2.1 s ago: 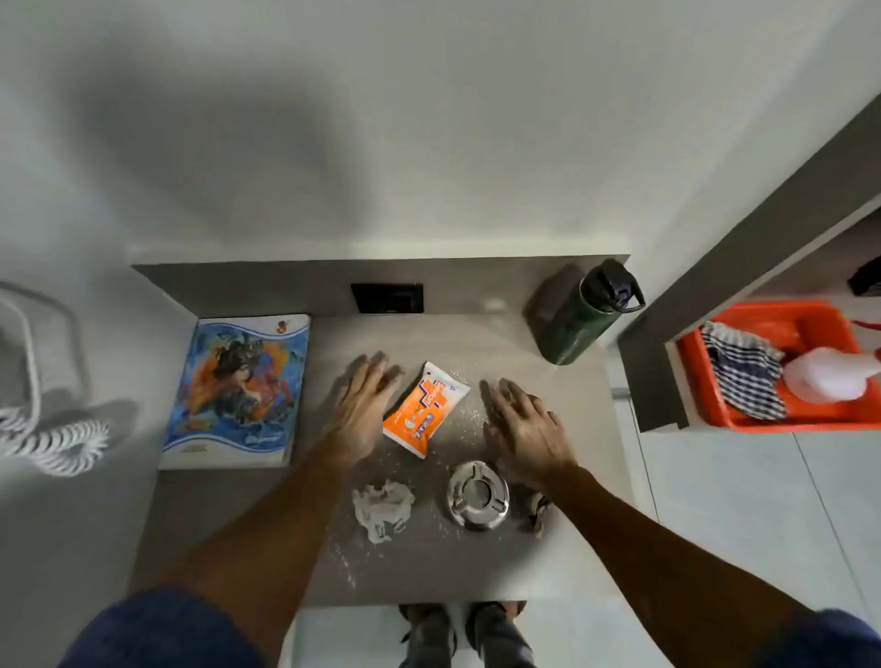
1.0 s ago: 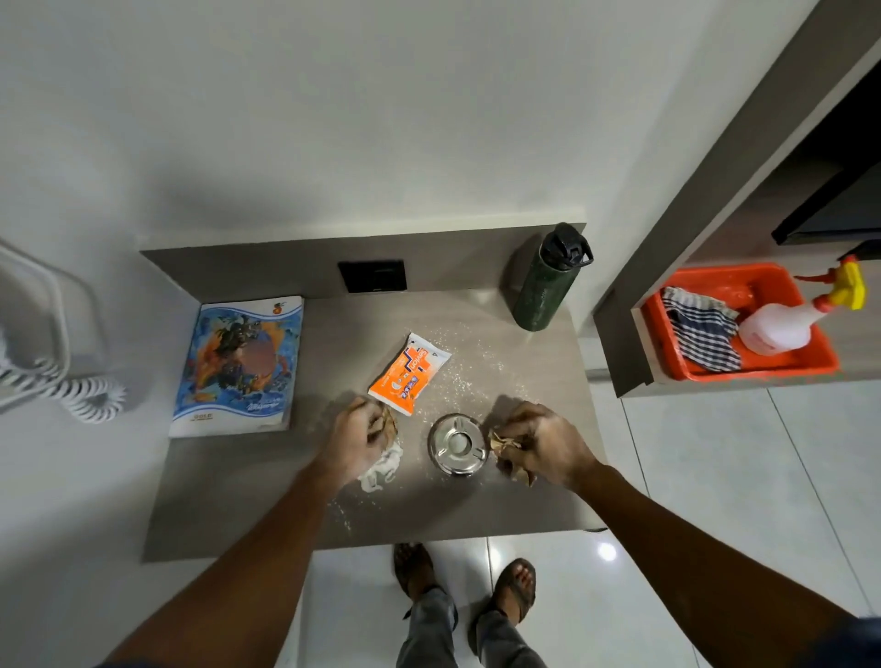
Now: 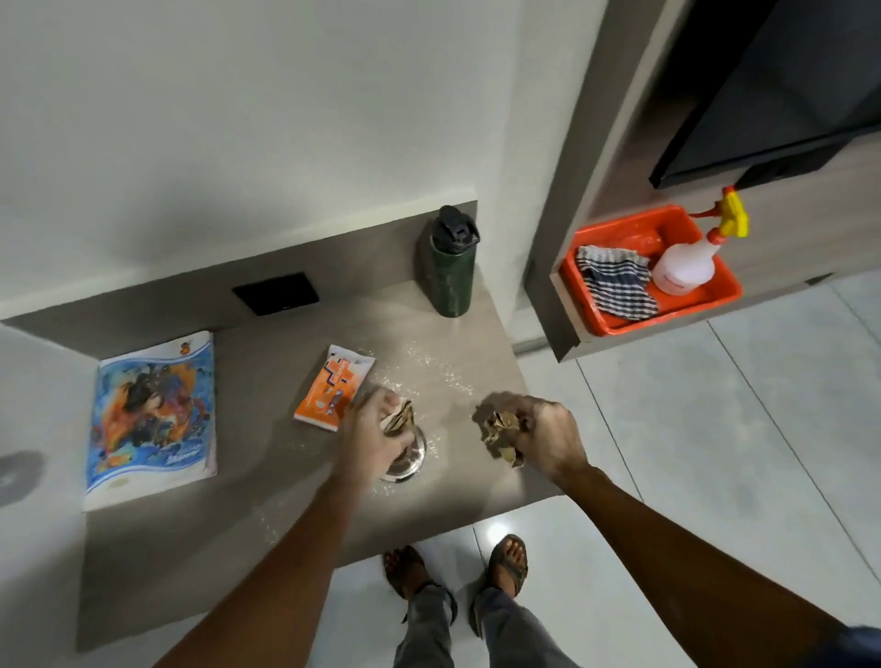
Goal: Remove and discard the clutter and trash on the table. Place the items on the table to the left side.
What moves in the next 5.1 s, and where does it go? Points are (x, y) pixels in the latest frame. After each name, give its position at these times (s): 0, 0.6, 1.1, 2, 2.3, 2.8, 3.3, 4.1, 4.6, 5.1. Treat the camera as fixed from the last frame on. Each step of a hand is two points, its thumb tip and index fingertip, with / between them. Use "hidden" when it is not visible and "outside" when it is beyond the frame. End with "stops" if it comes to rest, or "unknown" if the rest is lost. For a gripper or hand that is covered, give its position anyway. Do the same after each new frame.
crumpled brown paper scrap: (401, 419) (588, 396) (589, 426) hidden hidden hidden hidden hidden hidden hidden
crumpled brown paper scrap: (500, 423) (617, 432) (606, 447) hidden hidden hidden hidden hidden hidden hidden
crumpled brown paper scrap: (508, 452) (606, 452) hidden hidden hidden hidden hidden hidden hidden hidden
orange and white packet: (335, 387) (335, 387) (335, 387) (335, 387) (335, 387) (335, 387) (343, 377) (142, 407) (120, 411) (111, 422)
round steel ashtray: (405, 453) (405, 453) (405, 453) (405, 453) (405, 453) (405, 453) (388, 451) (226, 409) (174, 406) (175, 404)
left hand: (412, 442)/(400, 412) (595, 407)/(589, 383) (593, 426)/(581, 406) (598, 424)/(586, 392) (604, 400)/(587, 372) (467, 388)/(448, 359) (348, 399)/(320, 366) (153, 425)/(113, 403) (128, 425)/(93, 413) (211, 416)/(184, 391)
right hand: (504, 433)/(499, 405) (609, 440)/(619, 439) (598, 444)/(603, 445) (593, 446)/(611, 435) (599, 422)/(621, 400) (472, 406)/(490, 362) (367, 488)/(383, 417) (211, 447)/(223, 385) (150, 437)/(163, 376) (259, 391)/(287, 329)

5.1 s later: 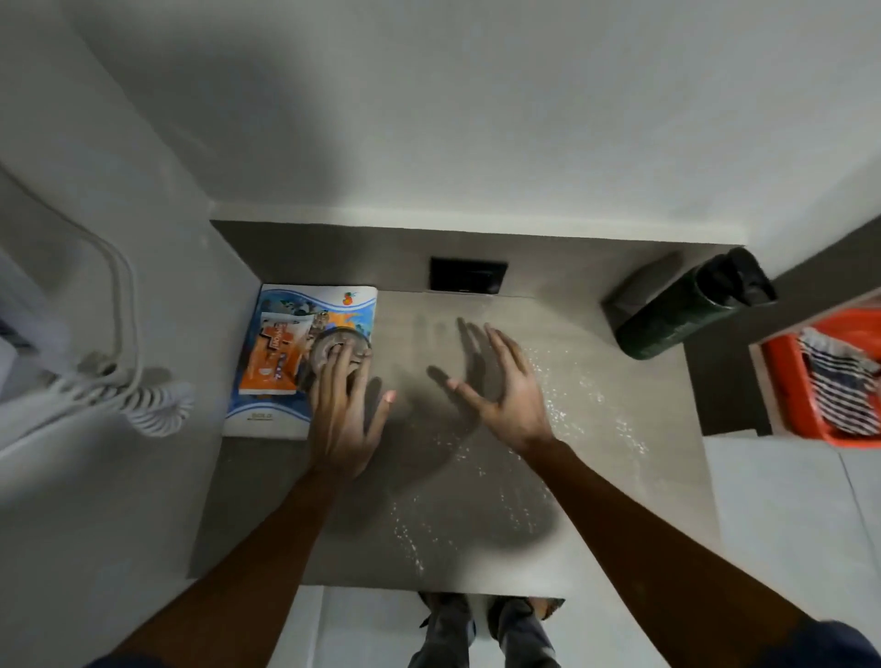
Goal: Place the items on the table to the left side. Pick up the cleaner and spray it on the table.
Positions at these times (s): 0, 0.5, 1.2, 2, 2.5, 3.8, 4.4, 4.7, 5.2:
dark green water bottle: (688, 306) (688, 306) (488, 307) (401, 292) (395, 299) stops
spray bottle with yellow head: outside outside outside outside outside outside outside outside (784, 406)
left hand: (386, 388)/(361, 349) (442, 452)/(405, 404) (440, 461)/(403, 411) (440, 460)/(402, 411) (440, 458)/(403, 412) (726, 458)/(693, 400) (725, 456)/(692, 399) (731, 457)/(697, 396) (578, 426)/(543, 383)
right hand: (448, 380)/(488, 322) (655, 329)/(734, 323) (463, 335)/(502, 282) (372, 320)/(416, 270) (474, 365)/(509, 311) outside outside outside outside/(870, 327)

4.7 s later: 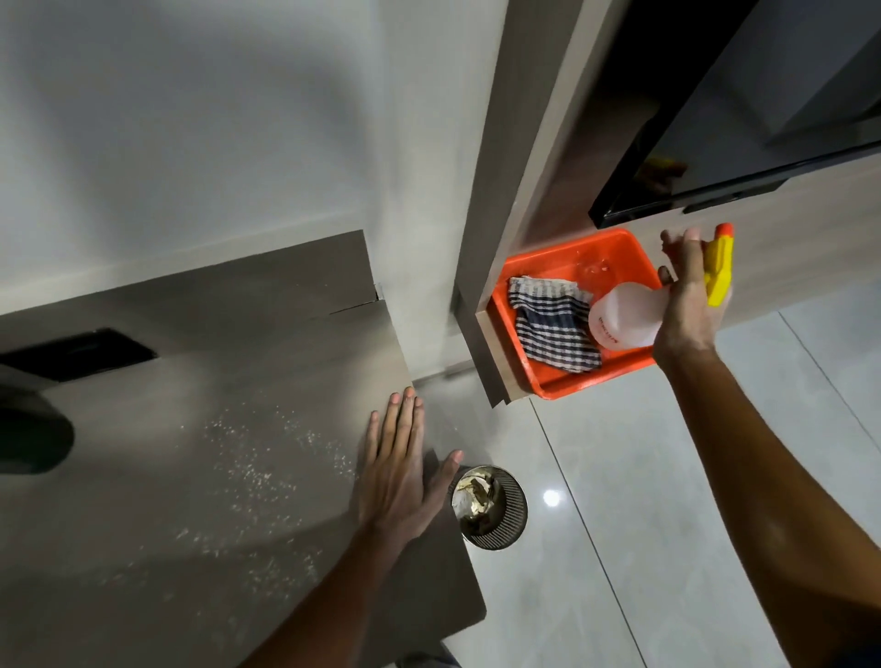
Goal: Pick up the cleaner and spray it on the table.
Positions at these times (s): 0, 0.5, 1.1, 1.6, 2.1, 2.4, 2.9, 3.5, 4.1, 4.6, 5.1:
spray bottle with yellow head: (636, 314) (443, 404) outside outside outside outside outside outside outside outside outside
left hand: (454, 453)/(413, 396) (264, 493)/(225, 451) outside outside outside outside outside outside outside outside outside
right hand: (696, 233)/(679, 236) (462, 304)/(448, 301) (89, 607)/(91, 607) (125, 604)/(127, 648) (325, 563)/(306, 601) outside outside outside outside (349, 630)/outside (376, 591)/(361, 626)

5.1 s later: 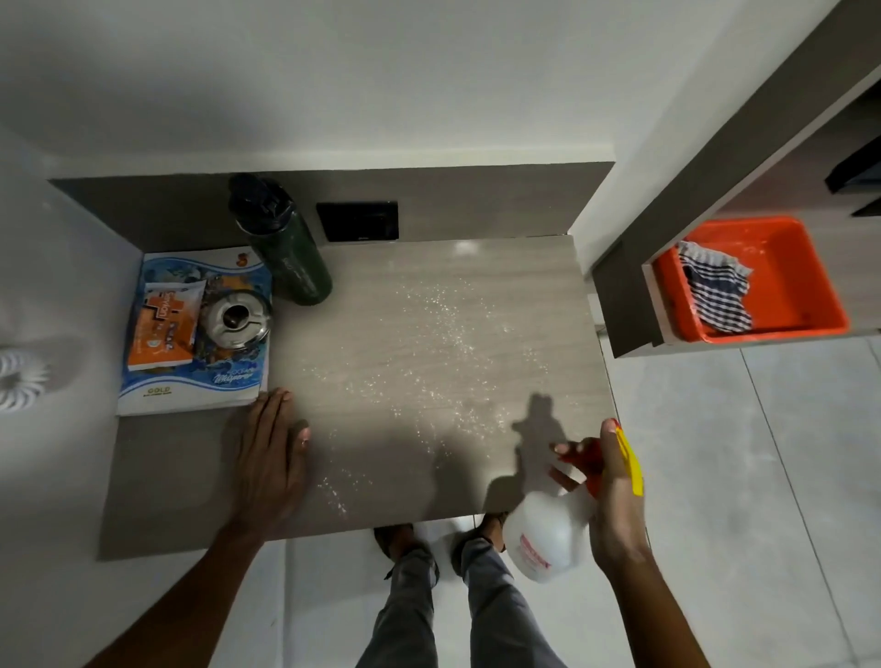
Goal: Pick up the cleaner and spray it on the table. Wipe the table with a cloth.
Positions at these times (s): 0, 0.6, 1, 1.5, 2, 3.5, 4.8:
spray bottle with yellow head: (553, 526) (680, 383) (797, 302) (794, 292) (786, 290) stops
checkered cloth: (716, 288) (716, 288) (716, 288) (716, 288) (716, 288) (728, 315) (341, 370)
left hand: (299, 430)/(284, 398) (532, 382)/(503, 343) (628, 374)/(600, 328) (621, 381)/(595, 335) (622, 383)/(595, 335) (599, 364)/(579, 325) (291, 439)/(281, 403)
right hand: (603, 425)/(580, 450) (793, 308)/(787, 298) outside (870, 223)/(856, 227) (849, 266)/(858, 286) (774, 305)/(743, 280) (304, 381)/(317, 339)

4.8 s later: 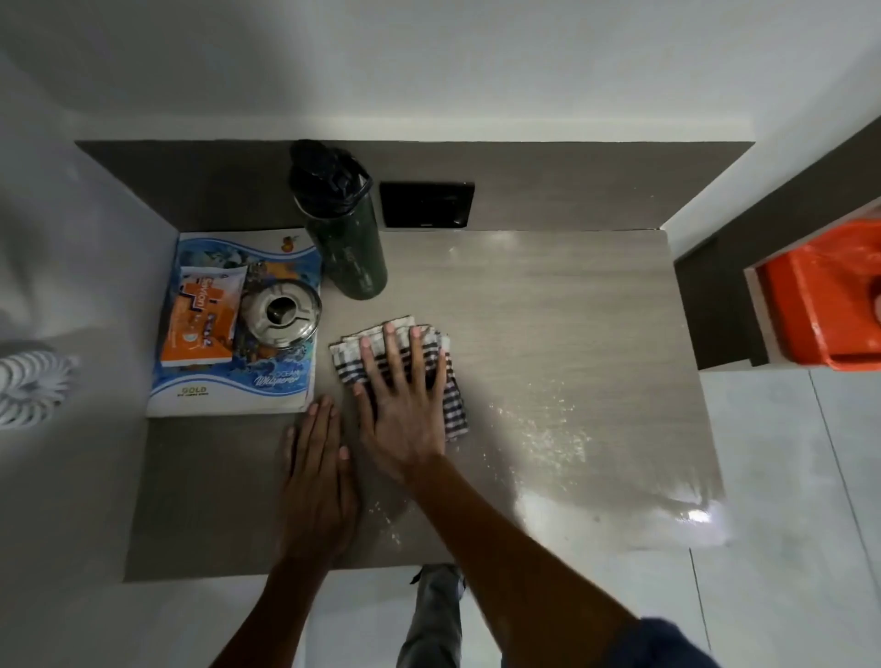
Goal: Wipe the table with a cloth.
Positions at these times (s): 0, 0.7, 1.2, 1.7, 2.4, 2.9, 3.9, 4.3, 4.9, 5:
checkered cloth: (399, 379) (651, 472) (448, 493) (381, 459) (620, 489) (700, 495) (415, 468) (622, 433) (483, 411) (503, 468)
left hand: (339, 454)/(329, 412) (339, 451)/(327, 409) (340, 450)/(328, 407) (309, 462)/(299, 417) (313, 459)/(298, 416) (331, 463)/(308, 417) (316, 465)/(306, 417) stops
right hand: (356, 389)/(371, 340) (619, 454)/(656, 421) (403, 493)/(427, 443) (322, 476)/(354, 413) (584, 479)/(610, 435) (683, 469)/(718, 447) (372, 497)/(377, 439) (581, 441)/(588, 394) (439, 424)/(451, 373) (460, 489)/(471, 433)

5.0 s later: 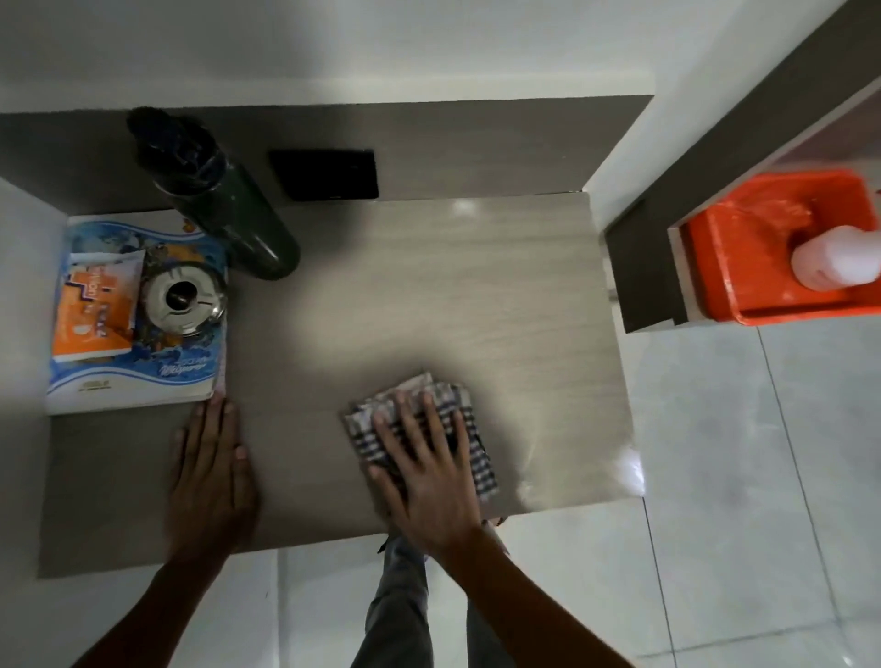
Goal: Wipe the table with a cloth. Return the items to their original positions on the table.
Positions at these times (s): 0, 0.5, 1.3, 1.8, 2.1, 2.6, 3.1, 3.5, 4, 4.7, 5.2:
dark green water bottle: (216, 197) (216, 197) (216, 197) (216, 197) (216, 197) (216, 197) (216, 197) (216, 197) (237, 198) (459, 183) (613, 191)
checkered cloth: (421, 441) (659, 466) outside (756, 253) (753, 253) (777, 256) (759, 262) stops
left hand: (236, 452)/(221, 407) (247, 448)/(225, 402) (560, 400)/(535, 351) (645, 441)/(619, 386) (643, 447)/(614, 391) (631, 427)/(596, 382) (427, 408)/(385, 360) (308, 453)/(275, 406) (276, 475)/(245, 425) (276, 477)/(252, 431) (295, 468)/(254, 423)
right hand: (378, 464)/(388, 409) (705, 450)/(648, 443) outside (727, 256)/(722, 238) (731, 280)/(729, 238) (732, 257)/(756, 209) (518, 229)/(534, 166) (211, 268)/(290, 164) (165, 248)/(243, 171) (407, 192)/(484, 152) (575, 197)/(648, 165)

